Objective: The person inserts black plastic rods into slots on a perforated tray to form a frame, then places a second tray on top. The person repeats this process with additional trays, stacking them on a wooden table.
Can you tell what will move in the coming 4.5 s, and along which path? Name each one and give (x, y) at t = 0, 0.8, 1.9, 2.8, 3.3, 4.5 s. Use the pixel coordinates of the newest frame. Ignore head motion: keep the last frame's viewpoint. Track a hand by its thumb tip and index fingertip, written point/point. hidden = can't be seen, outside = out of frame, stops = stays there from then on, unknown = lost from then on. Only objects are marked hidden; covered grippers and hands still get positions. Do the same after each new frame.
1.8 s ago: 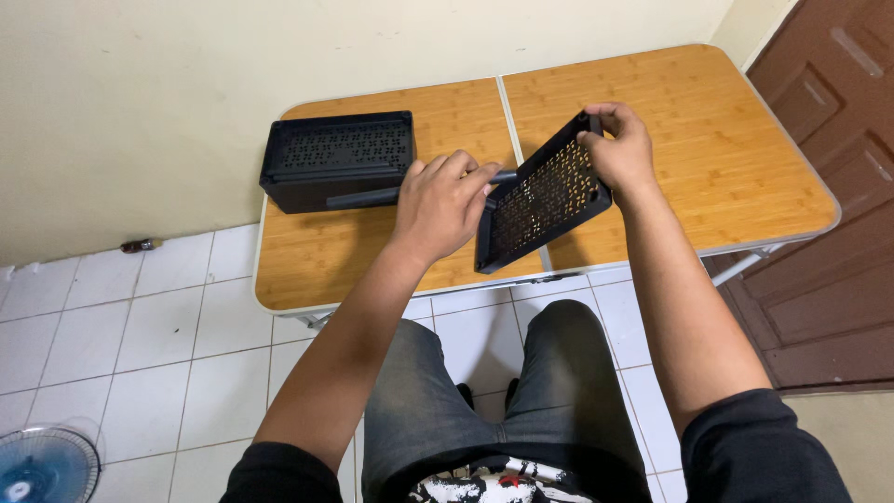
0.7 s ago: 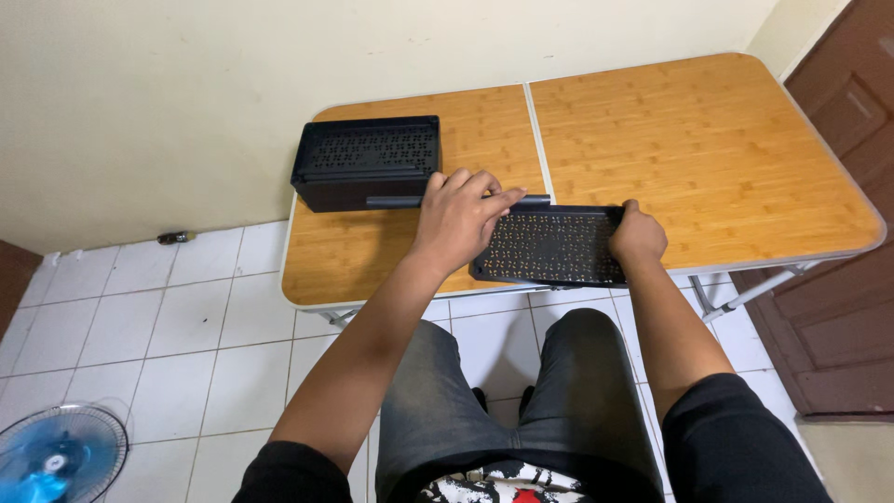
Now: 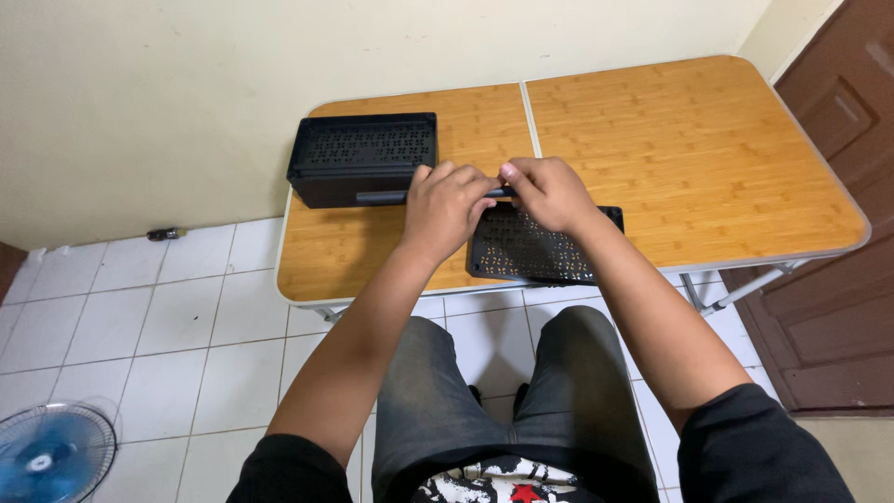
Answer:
bundle of black plastic rods: (439, 196) (386, 177) (349, 163) (356, 154) (363, 157) (351, 166)
left hand: (492, 202)/(497, 186) (376, 187)/(368, 170) (312, 178)/(312, 164) (320, 155)/(326, 143) (333, 152)/(327, 146) (439, 191)/(430, 175)
right hand: (507, 167)/(508, 187) (452, 175)/(443, 164) (406, 166)/(395, 154) (399, 148)/(396, 144) (400, 152)/(399, 136) (576, 193)/(593, 177)

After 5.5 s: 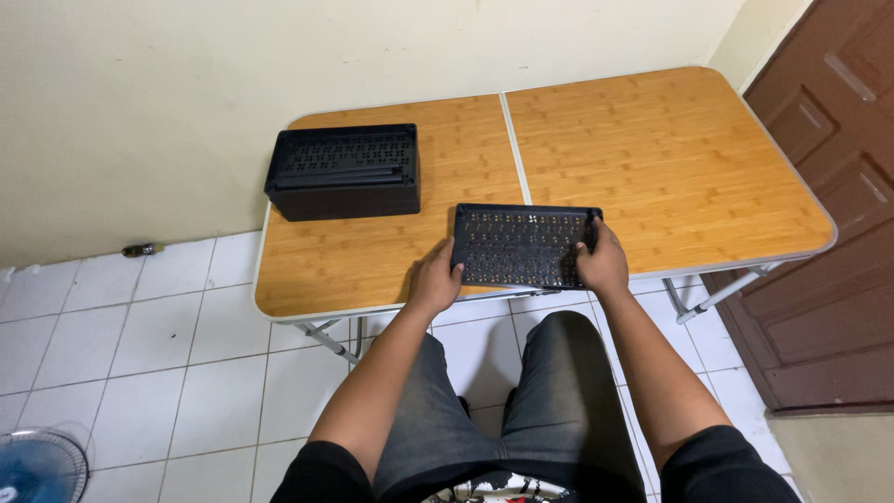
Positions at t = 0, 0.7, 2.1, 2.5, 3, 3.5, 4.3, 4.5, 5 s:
black perforated plastic tray: (525, 247) (455, 176) (347, 146) (348, 145) (348, 148) (352, 150) (349, 152) (353, 155) (383, 137)
left hand: (461, 263)/(449, 235) (392, 201)/(365, 165) (281, 168)/(270, 142) (285, 170)/(274, 145) (287, 180)/(275, 154) (288, 177)/(278, 151) (285, 182)/(275, 158) (290, 180)/(280, 156) (319, 168)/(295, 140)
right hand: (581, 244)/(600, 217) (525, 183)/(536, 146) (422, 159)/(426, 139) (415, 156)/(415, 137) (417, 155)/(415, 135) (418, 159)/(415, 138) (419, 160)/(427, 131) (420, 161)/(422, 128) (458, 140)/(462, 112)

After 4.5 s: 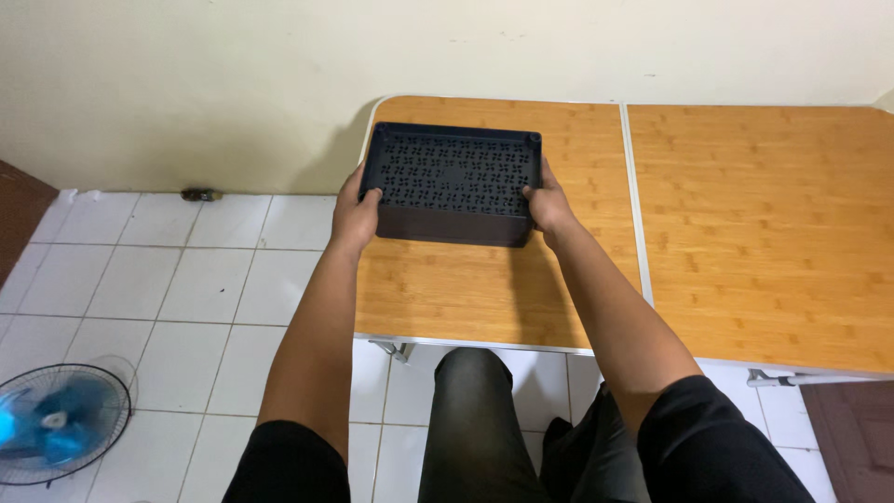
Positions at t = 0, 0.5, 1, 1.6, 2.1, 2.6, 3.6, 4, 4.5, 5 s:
black perforated plastic tray: (453, 172) (498, 161) (628, 180) (652, 251) (625, 266) stops
left hand: (375, 190)/(367, 158) (415, 188)/(392, 149) (533, 205)/(513, 158) (575, 279)/(557, 239) (556, 289)/(540, 255) (555, 286)/(537, 256) (555, 294)/(541, 249) stops
right hand: (526, 188)/(535, 147) (583, 176)/(593, 139) (722, 191)/(734, 171) (740, 279)/(743, 240) (706, 290)/(710, 259) (692, 285)/(700, 258) (697, 295)/(705, 263) stops

